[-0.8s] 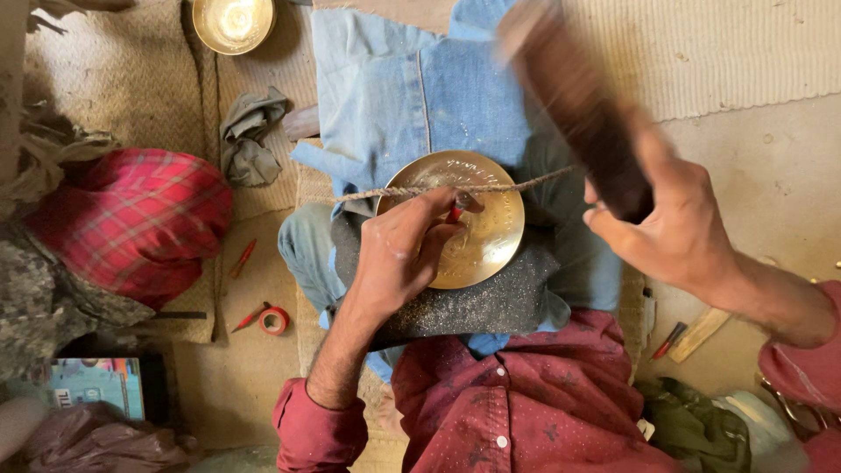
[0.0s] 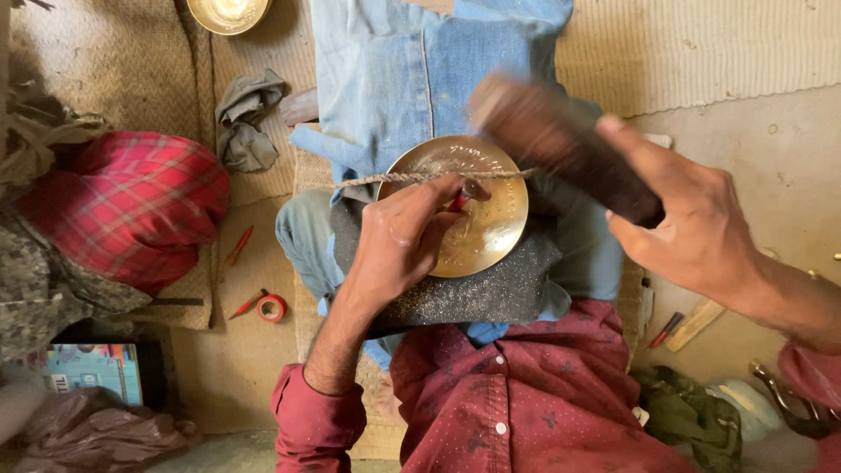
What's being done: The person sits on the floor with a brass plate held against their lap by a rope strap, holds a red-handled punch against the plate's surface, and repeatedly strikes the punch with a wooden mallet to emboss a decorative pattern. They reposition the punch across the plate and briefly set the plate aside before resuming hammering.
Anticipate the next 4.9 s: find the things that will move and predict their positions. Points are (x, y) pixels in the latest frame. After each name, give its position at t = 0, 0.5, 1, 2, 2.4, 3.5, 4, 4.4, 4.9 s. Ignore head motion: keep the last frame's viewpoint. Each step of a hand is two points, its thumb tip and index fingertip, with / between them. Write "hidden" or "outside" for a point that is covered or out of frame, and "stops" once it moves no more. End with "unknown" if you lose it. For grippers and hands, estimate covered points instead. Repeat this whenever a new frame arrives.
dark wooden mallet: (568, 150) (621, 170) (652, 132) (576, 138) (575, 154) (570, 154) (604, 174) (582, 160) (600, 172)
red-handled metal punch: (460, 200) (446, 209) (463, 197) (470, 204) (472, 203) (481, 198) (483, 206) (488, 200) (491, 203)
left hand: (454, 218)/(455, 184) (458, 216)/(448, 190) (478, 215)/(459, 176) (476, 218)/(463, 181) (482, 215)/(465, 182) (489, 217)/(481, 177) (489, 218)/(478, 185) (495, 217)/(484, 182) (493, 219)/(489, 184)
right hand: (622, 203)/(594, 132) (612, 222)/(645, 157) (603, 223)/(623, 199) (625, 180)/(624, 88) (643, 194)/(622, 109) (644, 189)/(582, 124) (637, 198)/(583, 119) (630, 184)/(615, 93) (644, 192)/(602, 117)

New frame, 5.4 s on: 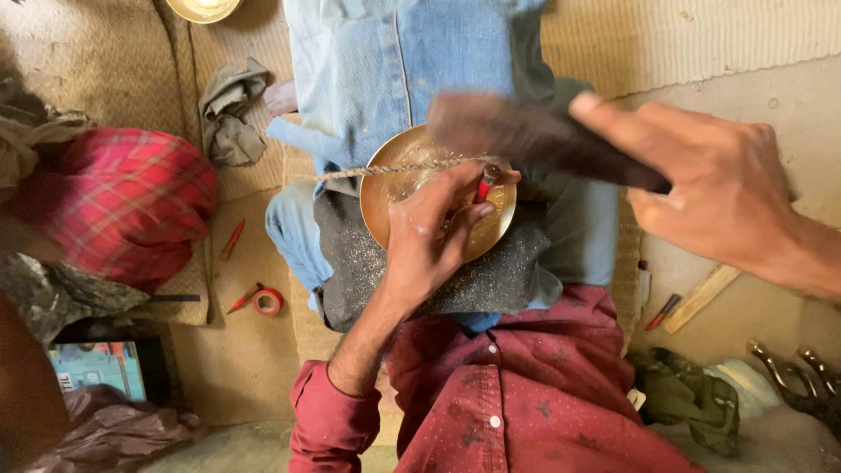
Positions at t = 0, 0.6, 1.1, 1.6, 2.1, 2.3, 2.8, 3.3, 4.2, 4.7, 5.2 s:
dark wooden mallet: (578, 147) (574, 144) (589, 166) (561, 142) (610, 96) (585, 112) (630, 92) (645, 175) (562, 113) (572, 168) (550, 149)
red-handled metal punch: (485, 187) (465, 196) (467, 196) (471, 190) (477, 190) (478, 189) (481, 190) (461, 194) (462, 192) stops
left hand: (487, 205)/(488, 167) (473, 210)/(465, 174) (472, 210)/(460, 186) (477, 211)/(465, 170) (477, 208)/(472, 170) (479, 210)/(474, 171) (478, 211)/(475, 175) (469, 216)/(457, 173) (468, 212)/(460, 170) (461, 219)/(453, 183) (471, 211)/(466, 168)
right hand: (636, 185)/(585, 108) (631, 179)/(607, 108) (627, 190)/(591, 108) (614, 184)/(580, 102) (610, 195)/(609, 90) (616, 198)/(612, 93) (622, 187)/(624, 89) (571, 202)/(624, 173) (609, 196)/(574, 118) (607, 192)/(582, 106) (604, 191)/(586, 106)

